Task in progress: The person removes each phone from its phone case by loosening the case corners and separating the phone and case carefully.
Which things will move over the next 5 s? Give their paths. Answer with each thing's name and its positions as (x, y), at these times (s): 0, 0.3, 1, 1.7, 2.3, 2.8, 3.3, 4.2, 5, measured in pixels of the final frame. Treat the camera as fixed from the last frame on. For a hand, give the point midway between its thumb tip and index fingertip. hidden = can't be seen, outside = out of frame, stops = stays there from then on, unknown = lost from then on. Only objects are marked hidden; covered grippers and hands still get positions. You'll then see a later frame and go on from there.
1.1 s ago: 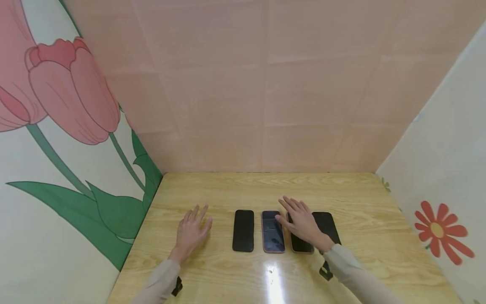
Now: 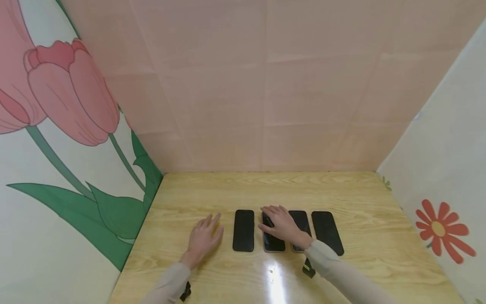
left hand: (230, 220) (232, 225) (238, 234) (243, 237) (244, 239) (245, 239) (247, 237) (247, 236) (252, 227)
right hand: (269, 217) (267, 217) (259, 221) (257, 225) (256, 225) (258, 221) (257, 214) (261, 212) (265, 212)

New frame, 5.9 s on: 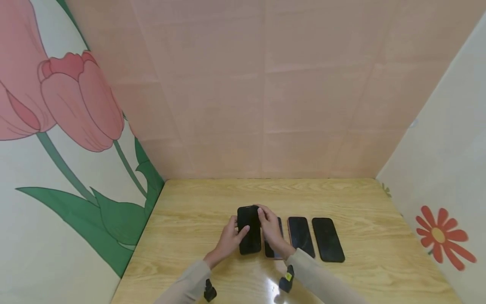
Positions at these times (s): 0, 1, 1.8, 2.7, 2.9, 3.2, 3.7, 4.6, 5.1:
black-screen smartphone with silver edges: (249, 230) (251, 231) (248, 230) (243, 220) (245, 221) (246, 220) (243, 219) (244, 224) (243, 225)
black phone case: (249, 230) (251, 231) (248, 229) (243, 220) (245, 221) (246, 220) (243, 219) (244, 224) (243, 225)
left hand: (256, 224) (258, 226) (254, 224) (249, 214) (250, 215) (250, 214) (247, 213) (249, 218) (248, 218)
right hand: (266, 207) (267, 211) (264, 210) (263, 226) stops

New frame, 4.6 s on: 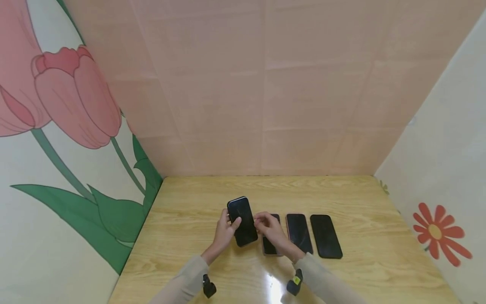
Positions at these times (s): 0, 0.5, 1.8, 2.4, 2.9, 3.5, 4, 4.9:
black-screen smartphone with silver edges: (242, 221) (242, 222) (241, 223) (242, 224) (243, 224) (250, 223) (252, 221) (260, 204)
black phone case: (242, 221) (242, 222) (241, 222) (242, 224) (242, 224) (235, 227) stops
right hand: (263, 221) (263, 223) (260, 225) (261, 225) (262, 224) (269, 221) (271, 219) (277, 210)

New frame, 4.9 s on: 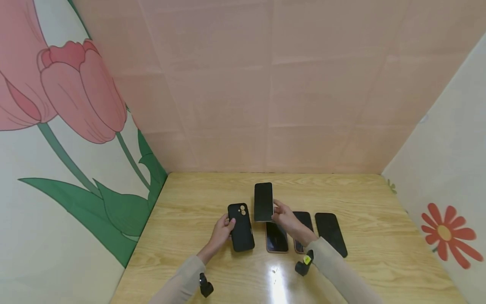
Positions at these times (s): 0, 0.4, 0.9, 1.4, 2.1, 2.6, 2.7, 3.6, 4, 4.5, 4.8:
black-screen smartphone with silver edges: (264, 202) (264, 196) (257, 194) (253, 194) stops
black phone case: (241, 227) (242, 228) (241, 228) (240, 230) (240, 232) (242, 234) (241, 234) (243, 237) (244, 237) (247, 237) (249, 236)
left hand: (244, 217) (244, 217) (243, 218) (242, 218) (243, 221) (245, 223) (245, 223) (248, 225) stops
right hand: (281, 207) (281, 203) (273, 198) (269, 199) (271, 201) (272, 202) (274, 202) (281, 214) (283, 218) (287, 219) (287, 220)

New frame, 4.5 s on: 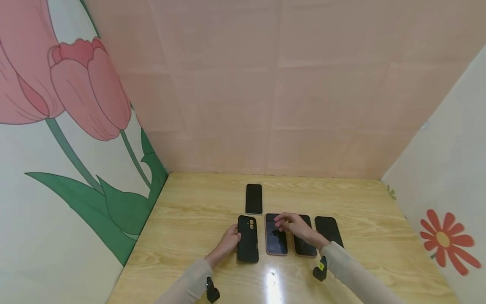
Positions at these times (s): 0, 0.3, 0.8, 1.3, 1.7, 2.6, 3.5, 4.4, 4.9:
left hand: (249, 229) (251, 227) (253, 225) (250, 227) (249, 227) (253, 230) (263, 234) stops

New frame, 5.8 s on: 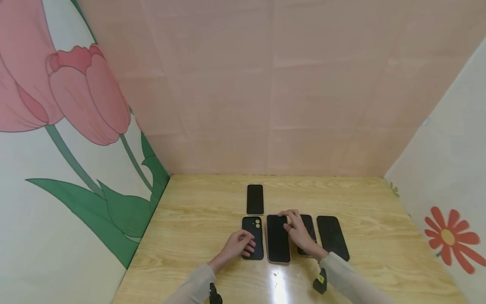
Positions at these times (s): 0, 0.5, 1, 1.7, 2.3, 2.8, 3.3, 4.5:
smartphone in a pink case: (278, 239) (280, 239) (272, 236) (266, 234) (264, 237) (264, 236) (263, 236) (267, 238)
left hand: (261, 237) (261, 238) (262, 234) (267, 233) (270, 237) (270, 238) (268, 237) (271, 234)
right hand: (291, 220) (289, 219) (285, 217) (281, 217) (279, 217) (280, 215) (279, 216) (282, 219)

